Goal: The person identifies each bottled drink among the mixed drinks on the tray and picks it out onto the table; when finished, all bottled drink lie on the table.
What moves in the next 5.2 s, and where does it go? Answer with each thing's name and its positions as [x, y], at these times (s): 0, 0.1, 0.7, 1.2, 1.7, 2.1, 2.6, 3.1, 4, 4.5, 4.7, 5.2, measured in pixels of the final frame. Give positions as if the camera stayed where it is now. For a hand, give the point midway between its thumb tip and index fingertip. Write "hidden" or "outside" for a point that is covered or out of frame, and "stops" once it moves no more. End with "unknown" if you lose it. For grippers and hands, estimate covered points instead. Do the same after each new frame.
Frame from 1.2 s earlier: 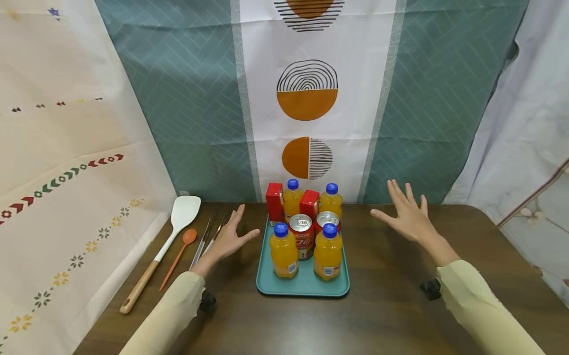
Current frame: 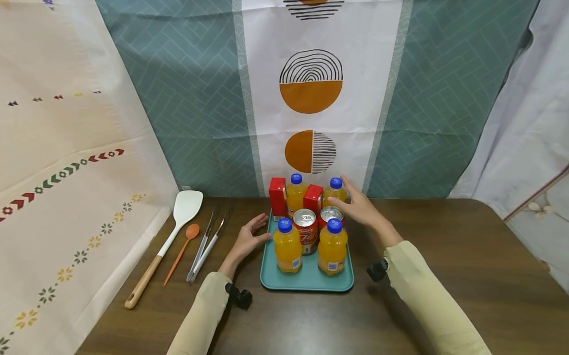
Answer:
orange soda bottle with blue cap: [334, 199] [334, 199] [334, 200] [334, 200] [334, 199] [333, 200] [335, 197] [353, 183] [423, 189] [440, 199] [439, 202] [437, 204]
right hand: [334, 186] [333, 187] [331, 187] [330, 188] [331, 188] [332, 188] [335, 181] [352, 161] [431, 163] [444, 174] [448, 178] [445, 182]

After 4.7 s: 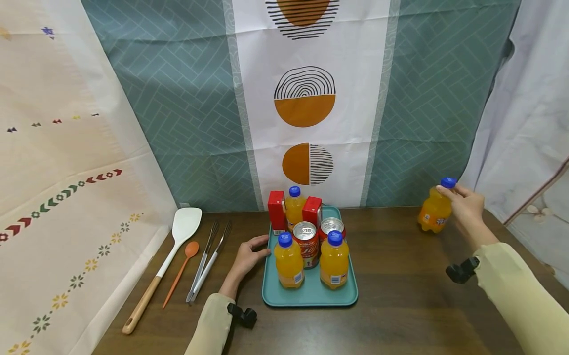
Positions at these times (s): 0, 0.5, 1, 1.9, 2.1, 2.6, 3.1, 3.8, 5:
right hand: [444, 184] [442, 188] [444, 188] [433, 166] [421, 165] [379, 167] [344, 169] [302, 187] [290, 193]

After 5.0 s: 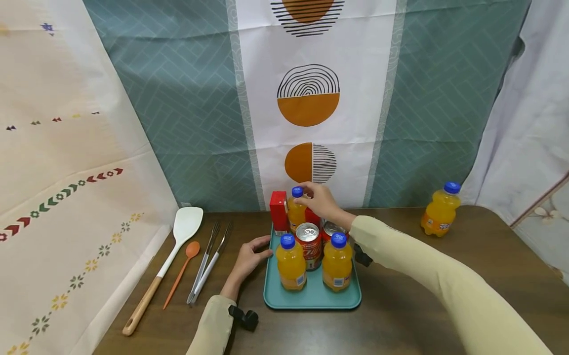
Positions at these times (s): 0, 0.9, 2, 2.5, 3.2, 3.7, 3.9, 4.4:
orange soda bottle with blue cap: [297, 209] [297, 203] [298, 186] [313, 185] [361, 186] [389, 198] [392, 201] [393, 209]
right hand: [293, 194] [292, 182] [294, 157] [311, 152] [361, 155] [391, 169] [395, 173] [396, 182]

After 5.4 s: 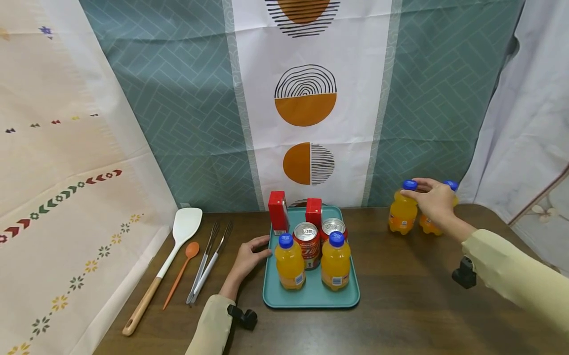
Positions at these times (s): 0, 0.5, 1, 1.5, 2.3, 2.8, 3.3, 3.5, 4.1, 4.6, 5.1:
right hand: [406, 186] [411, 187] [410, 186] [418, 171] [375, 194] [341, 224] [331, 236] [330, 237] [329, 238] [331, 238] [334, 235]

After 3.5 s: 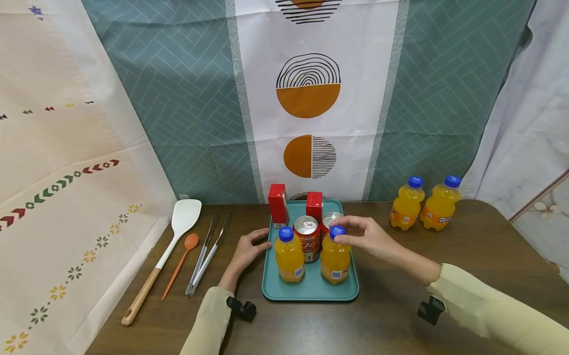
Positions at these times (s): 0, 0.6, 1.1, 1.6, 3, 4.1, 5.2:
orange soda bottle with blue cap: [335, 257] [335, 258] [336, 257] [340, 257] [396, 236] [457, 229] [462, 231]
right hand: [331, 232] [330, 233] [332, 233] [335, 230] [396, 206] [467, 200] [474, 205]

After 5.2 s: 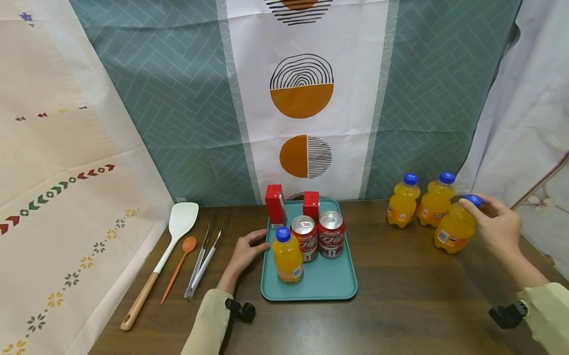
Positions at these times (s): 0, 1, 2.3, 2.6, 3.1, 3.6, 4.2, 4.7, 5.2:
right hand: [468, 201] [466, 197] [360, 200] [334, 206] [298, 221] [278, 231] stops

